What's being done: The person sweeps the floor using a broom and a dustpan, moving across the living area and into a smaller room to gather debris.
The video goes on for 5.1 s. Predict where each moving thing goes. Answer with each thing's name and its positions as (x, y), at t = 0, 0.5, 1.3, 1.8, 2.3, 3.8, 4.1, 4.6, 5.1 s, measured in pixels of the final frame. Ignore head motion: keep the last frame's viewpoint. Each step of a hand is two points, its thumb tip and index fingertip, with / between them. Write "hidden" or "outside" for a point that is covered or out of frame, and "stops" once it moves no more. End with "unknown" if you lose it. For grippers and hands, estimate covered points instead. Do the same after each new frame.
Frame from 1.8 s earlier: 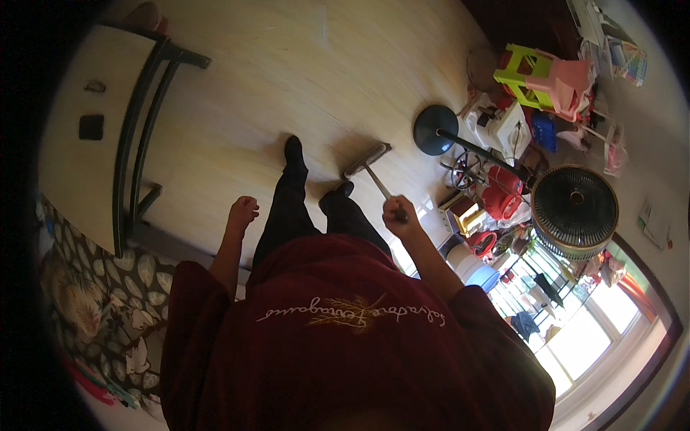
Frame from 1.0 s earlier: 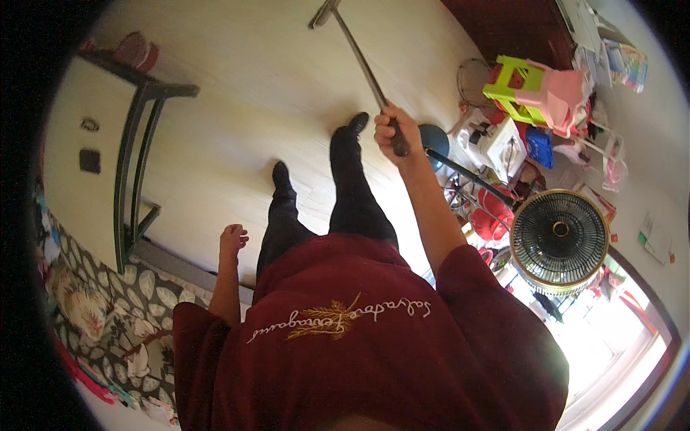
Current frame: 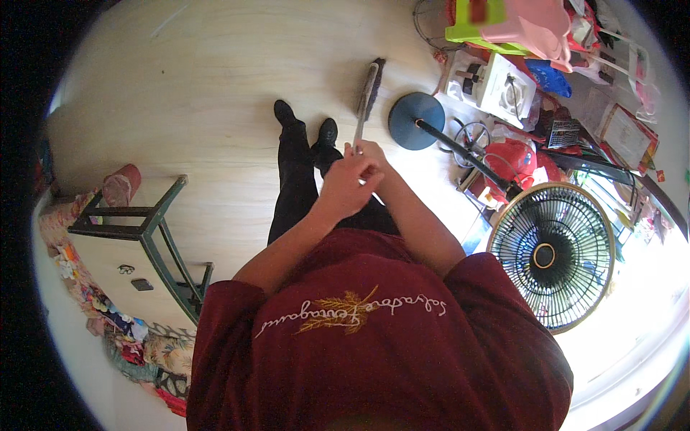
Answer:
broom with metal handle: (361, 116) (223, 85) (394, 62) outside outside outside outside (126, 15) outside
left hand: (381, 176)/(377, 170) (206, 150)/(204, 140) (216, 121)/(225, 125) (255, 73)/(265, 79) (285, 39)/(292, 47) (220, 129)/(230, 127) (237, 151)/(247, 150) (229, 139)/(239, 136) (189, 69)/(200, 67)
right hand: (349, 141)/(347, 149) (210, 120)/(209, 134) (396, 76)/(400, 83) (310, 25)/(313, 29) outside outside outside outside outside

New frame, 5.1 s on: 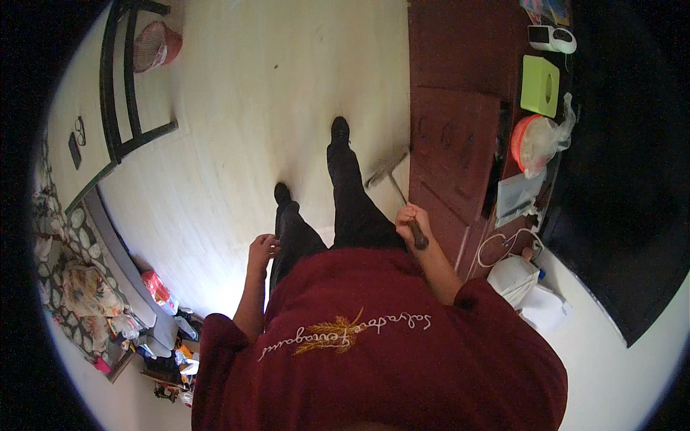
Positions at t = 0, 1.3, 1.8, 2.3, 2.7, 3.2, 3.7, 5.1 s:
broom with metal handle: (398, 190) (348, 22) (298, 206) (308, 160) outside (356, 60) (357, 58) (213, 209)
left hand: (272, 236)/(274, 236) (329, 243)/(334, 240) (358, 279)/(361, 276) (367, 258)/(372, 255) (359, 202)/(365, 199) (363, 195)/(368, 195) (369, 194)/(375, 194) (333, 218)/(339, 213)
right hand: (411, 203)/(413, 209) (383, 58)/(387, 67) (347, 200)/(361, 195) (347, 132)/(354, 120) outside (411, 24)/(424, 18) (402, 27)/(412, 21) (228, 187)/(233, 177)

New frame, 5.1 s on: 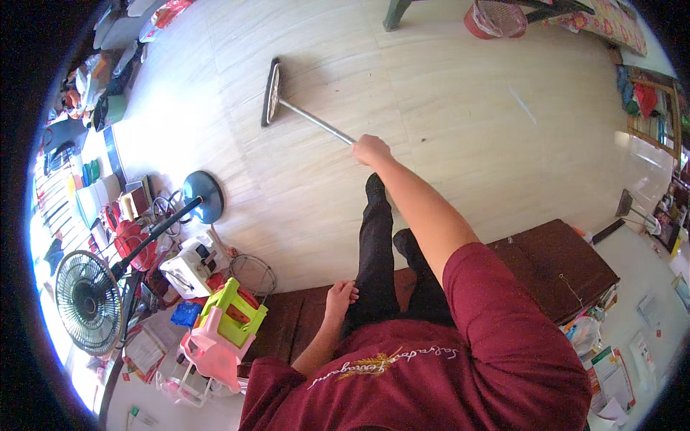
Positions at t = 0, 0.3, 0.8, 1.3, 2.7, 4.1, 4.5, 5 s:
broom with metal handle: (317, 121) (381, 114) (524, 180) (400, 90) (462, 62) (347, 80) (431, 160) (467, 79)
left hand: (350, 283)/(355, 285) (354, 268)/(358, 270) (352, 262)/(354, 265) (370, 268)/(372, 269) (404, 269)/(407, 271) (373, 273)/(377, 273) (372, 266)/(374, 268) (369, 266)/(372, 267)
right hand: (354, 146)/(364, 148) (431, 161)/(437, 169) (546, 239)/(549, 253) (441, 130)/(450, 145) (480, 100)/(484, 121) (351, 121)/(353, 132) (457, 224)/(460, 238) (492, 131)/(495, 148)

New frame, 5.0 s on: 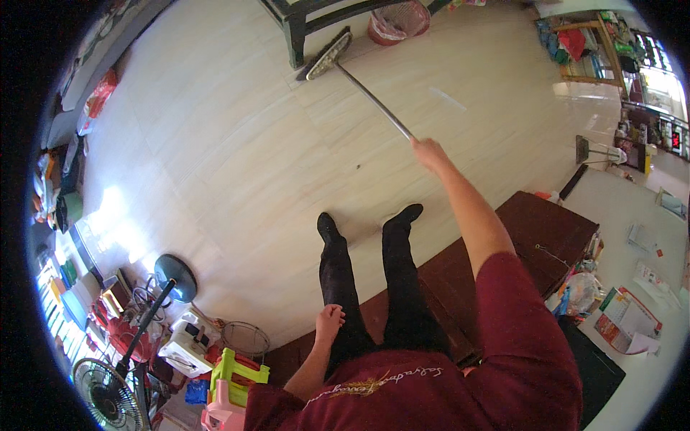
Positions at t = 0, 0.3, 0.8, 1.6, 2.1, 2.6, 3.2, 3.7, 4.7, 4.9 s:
broom with metal handle: (373, 98) (413, 112) (437, 171) (505, 173) (506, 189) (518, 191) (553, 124) (519, 34) (449, 46) (473, 57)
pink wastebasket with plastic liner: (398, 22) (398, 22) (398, 22) (398, 22) (398, 22) (398, 22) (398, 22) (408, 12) (329, 67) (333, 65)
left hand: (338, 309)/(341, 309) (351, 306)/(352, 307) (388, 301)/(387, 303) (394, 294)/(393, 297) (412, 279)/(409, 282) (423, 245)/(417, 248) (445, 188)/(442, 193) (420, 182)/(418, 187) (452, 183)/(452, 187) (459, 178)/(459, 183)
right hand: (413, 141)/(422, 155) (447, 151)/(454, 170) (484, 226)/(488, 235) (540, 198)/(546, 203) (545, 220)/(548, 224) (547, 210)/(551, 212) (585, 161)/(589, 169) (547, 52)/(553, 58) (485, 59)/(493, 67) (513, 83)/(518, 93)

